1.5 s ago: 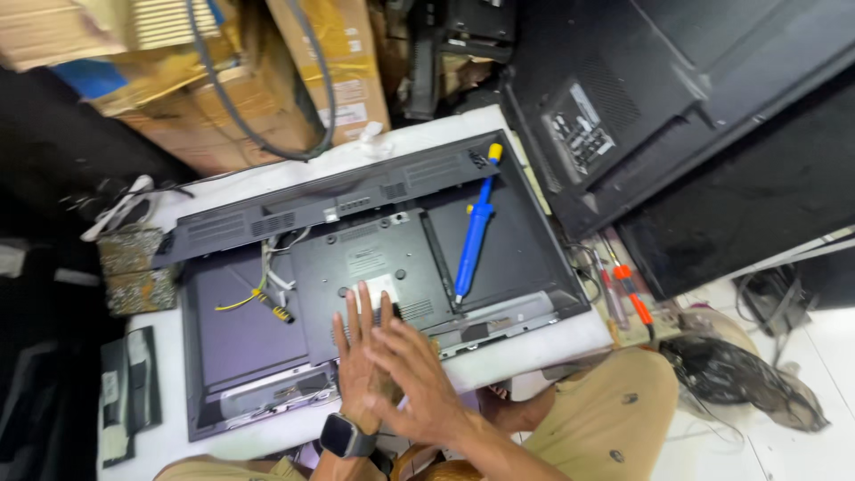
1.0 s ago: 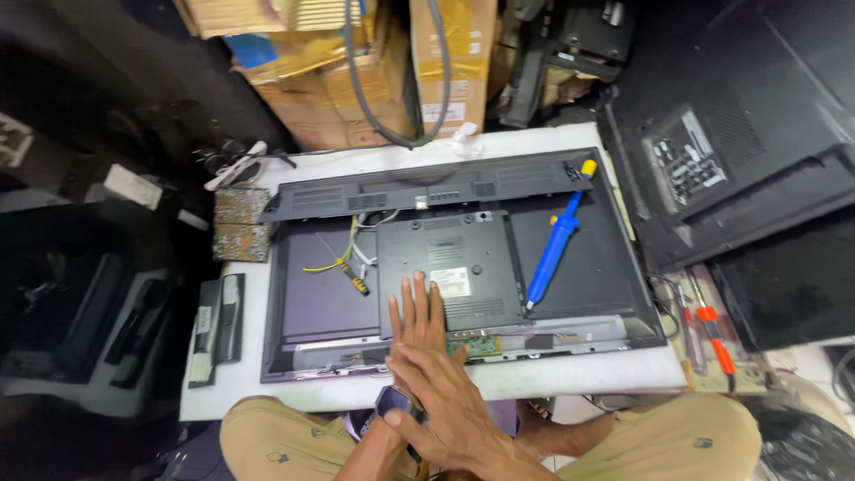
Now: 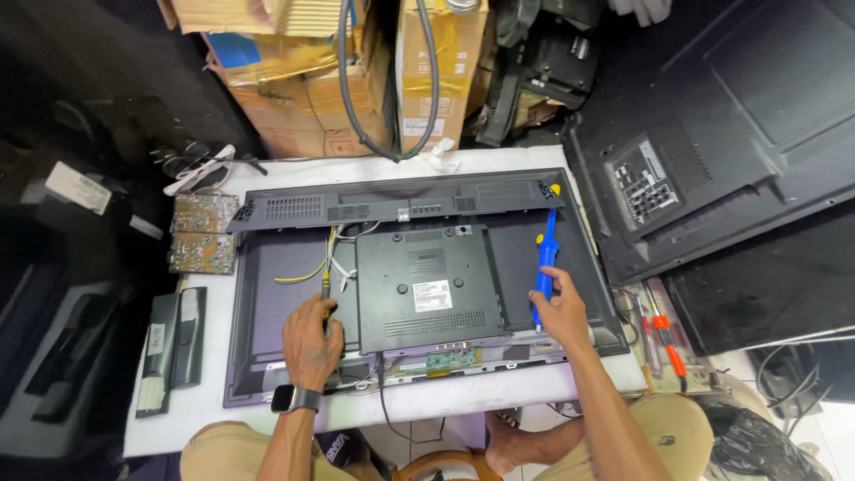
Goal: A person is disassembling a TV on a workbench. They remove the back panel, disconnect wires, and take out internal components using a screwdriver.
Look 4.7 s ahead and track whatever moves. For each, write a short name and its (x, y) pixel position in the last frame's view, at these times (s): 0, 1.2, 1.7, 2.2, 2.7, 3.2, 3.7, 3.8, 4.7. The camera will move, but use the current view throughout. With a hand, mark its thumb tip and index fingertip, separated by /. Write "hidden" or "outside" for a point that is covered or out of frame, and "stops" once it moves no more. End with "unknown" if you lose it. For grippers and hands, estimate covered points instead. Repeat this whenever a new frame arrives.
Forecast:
blue desoldering pump: (548, 257) (188, 318) (220, 331) stops
left hand: (332, 321)/(333, 307) (193, 369)/(166, 346) (226, 369)/(187, 350) (406, 355)/(389, 310) (399, 353)/(376, 313) (400, 354)/(378, 315) (398, 354)/(377, 317) (397, 355)/(376, 316) (389, 357)/(367, 313)
right hand: (531, 296)/(544, 270) (490, 319)/(494, 293) (508, 352)/(514, 326) (498, 343)/(507, 325) (498, 340)/(506, 328) (496, 340)/(505, 331) (490, 343)/(506, 332) (490, 345)/(506, 330) (428, 351)/(438, 324)

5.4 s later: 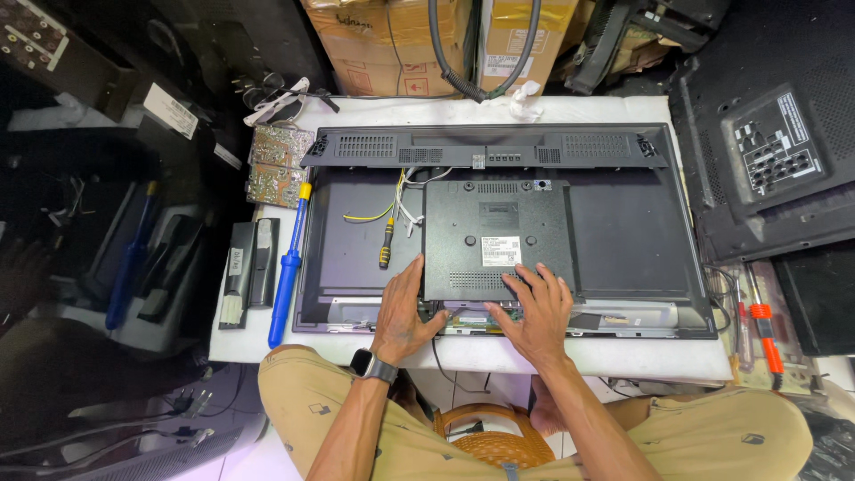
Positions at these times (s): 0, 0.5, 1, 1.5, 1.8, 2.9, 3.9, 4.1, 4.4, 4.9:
long black speaker cover panel: (478, 150) (478, 150) (478, 150) (478, 150) (478, 150) (478, 150) (481, 146) (492, 151) (525, 186) (560, 275)
left hand: (445, 312)/(423, 257) (457, 303)/(427, 255) (460, 304)/(439, 260) (458, 304)/(432, 256) (455, 308)/(426, 257) (450, 362)/(433, 351) (451, 383)/(442, 381) (453, 383)/(442, 381) (455, 379)/(446, 380) (464, 318)/(443, 264)
right hand: (488, 305)/(503, 278) (494, 305)/(502, 280) (494, 305)/(505, 279) (529, 306)/(583, 273) (554, 304)/(583, 271) (520, 365)/(523, 348) (522, 155)/(514, 135) (544, 165)/(526, 138) (579, 207)/(566, 175) (628, 283)/(615, 250)

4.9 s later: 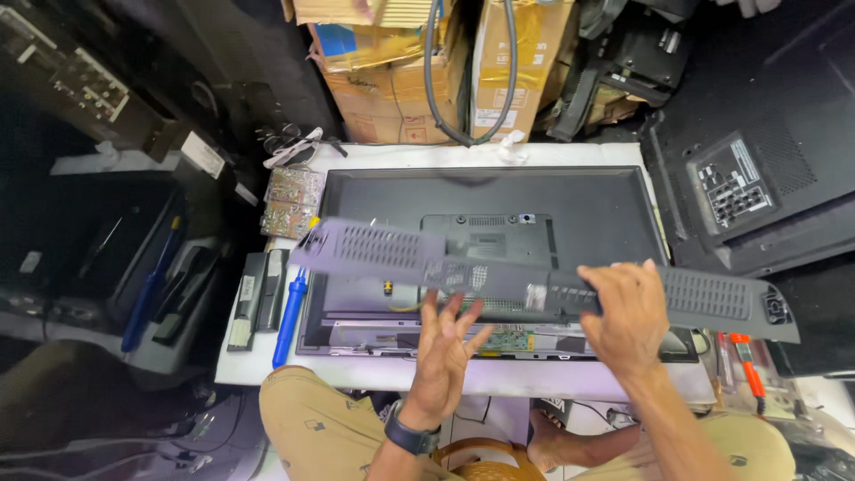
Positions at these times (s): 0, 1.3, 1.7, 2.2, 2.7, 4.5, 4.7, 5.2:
long black speaker cover panel: (537, 290) (466, 332) (459, 335) (449, 368) (394, 424) (429, 371) stops
narrow green button circuit board: hidden hidden (457, 294) (457, 294) (457, 294) (489, 325) (509, 324) (492, 357)
left hand: (452, 325)/(436, 282) (380, 333)/(409, 337) (409, 352)/(399, 332) (375, 365)/(398, 317) (318, 434)/(349, 377) (379, 364)/(425, 319) (383, 355)/(428, 314) (370, 358)/(411, 306)
right hand: (602, 300)/(586, 270) (544, 346)/(541, 348) (534, 345)/(527, 341) (507, 429)/(505, 391) outside/(466, 461) (484, 335)/(476, 328) (513, 336)/(508, 328) (502, 375)/(488, 350)

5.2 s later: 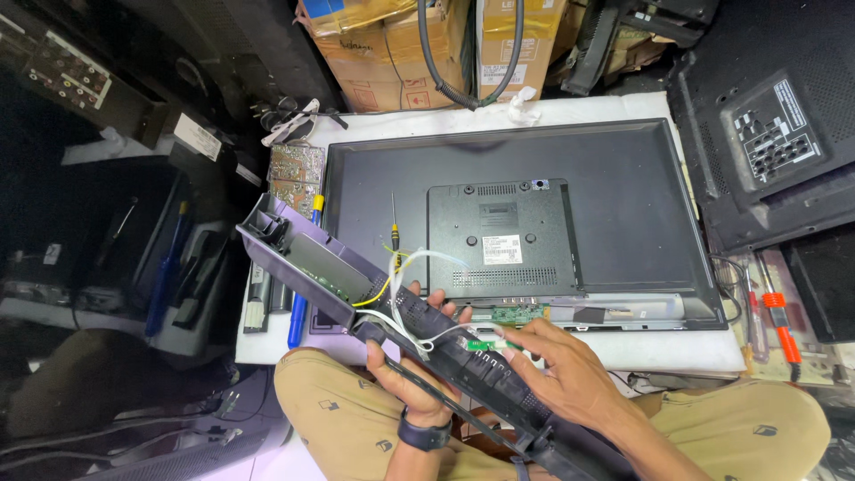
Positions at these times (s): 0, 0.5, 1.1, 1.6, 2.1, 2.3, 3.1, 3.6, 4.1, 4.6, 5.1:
long black speaker cover panel: (441, 350) (440, 354) (450, 352) (451, 353) (451, 352) (452, 352) (453, 353) (451, 351) (442, 352) (443, 377) (430, 371)
narrow green button circuit board: (492, 346) (491, 345) (497, 352) (487, 350) (495, 351) (497, 351) (503, 344) (488, 345) (477, 349) (499, 372) (475, 356)
left hand: (373, 342)/(414, 286) (366, 352)/(402, 294) (373, 344)/(409, 293) (371, 345)/(408, 294) (367, 344)/(405, 292) (365, 339)/(404, 292) (368, 336)/(405, 288) (367, 338)/(404, 290) (363, 347)/(400, 290) (351, 367)/(395, 295) (354, 365)/(395, 294)
right hand: (511, 354)/(496, 328) (501, 351)/(492, 337) (490, 349)/(486, 343) (496, 353)/(487, 348) (491, 350)/(487, 346) (488, 352)/(483, 344) (492, 340)/(483, 335) (491, 346)/(481, 343) (488, 352)/(476, 344) (485, 372)/(474, 379) (488, 372)/(479, 378)

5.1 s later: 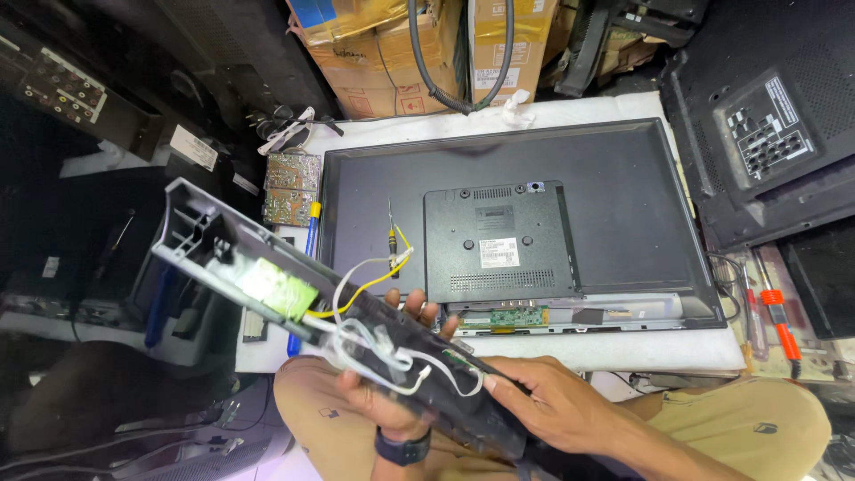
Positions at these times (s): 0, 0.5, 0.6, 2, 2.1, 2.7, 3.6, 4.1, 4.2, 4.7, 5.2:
long black speaker cover panel: (427, 377) (425, 368) (427, 368) (433, 369) (442, 369) (426, 392) (426, 396) (477, 355) (484, 347) stops
narrow green button circuit board: (468, 363) hidden hidden hidden hidden (483, 383) (460, 384) hidden hidden hidden hidden
left hand: (351, 373)/(391, 300) (416, 385)/(399, 296) (411, 389)/(401, 293) (402, 390)/(393, 338) (400, 398)/(400, 348) (361, 412)/(414, 346) (377, 414)/(415, 367) (388, 403)/(428, 370) (392, 386)/(430, 371) (407, 373)/(439, 369) (408, 374)/(434, 365)
right hand: (485, 377)/(477, 383) (480, 403)/(483, 338) (480, 409)/(487, 337) (518, 394)/(506, 362) (515, 392)/(512, 366) (500, 392)/(500, 399) (479, 422)/(467, 393) (516, 338)/(498, 321) (520, 326)/(503, 311) (506, 321)/(487, 310) (499, 324)/(483, 313)

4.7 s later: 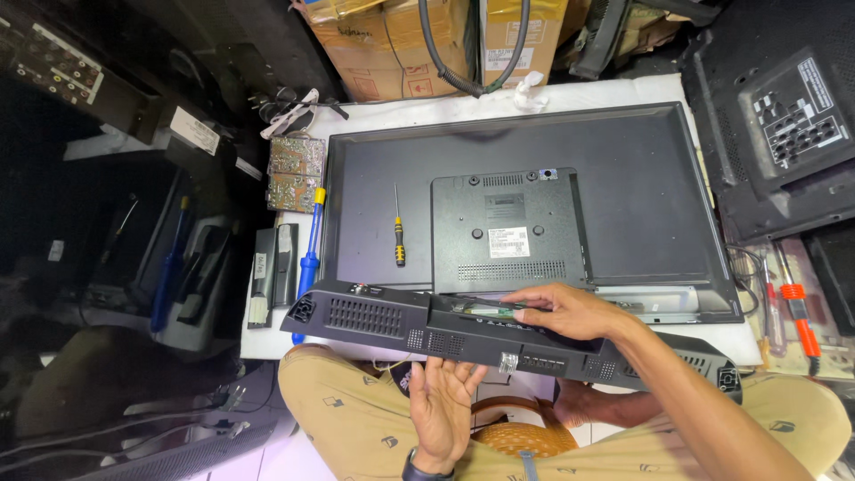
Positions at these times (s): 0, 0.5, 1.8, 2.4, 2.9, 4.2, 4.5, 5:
silver metal port plate: hidden hidden (505, 293) (505, 293) (522, 289) (582, 264) (634, 209) (635, 212)
left hand: (414, 363)/(447, 360) (415, 364)/(441, 355) (463, 353)/(472, 364) (490, 393)/(425, 370) (496, 334)/(432, 296) (482, 317)/(420, 272) (442, 296)/(428, 262) (440, 296)/(430, 265)
right hand: (517, 313)/(497, 300) (510, 315)/(493, 303) (535, 286)/(589, 232) (529, 291)/(572, 239) (552, 307)/(611, 282) (629, 288)/(632, 274) (655, 253)/(668, 237) (592, 294)/(585, 277)

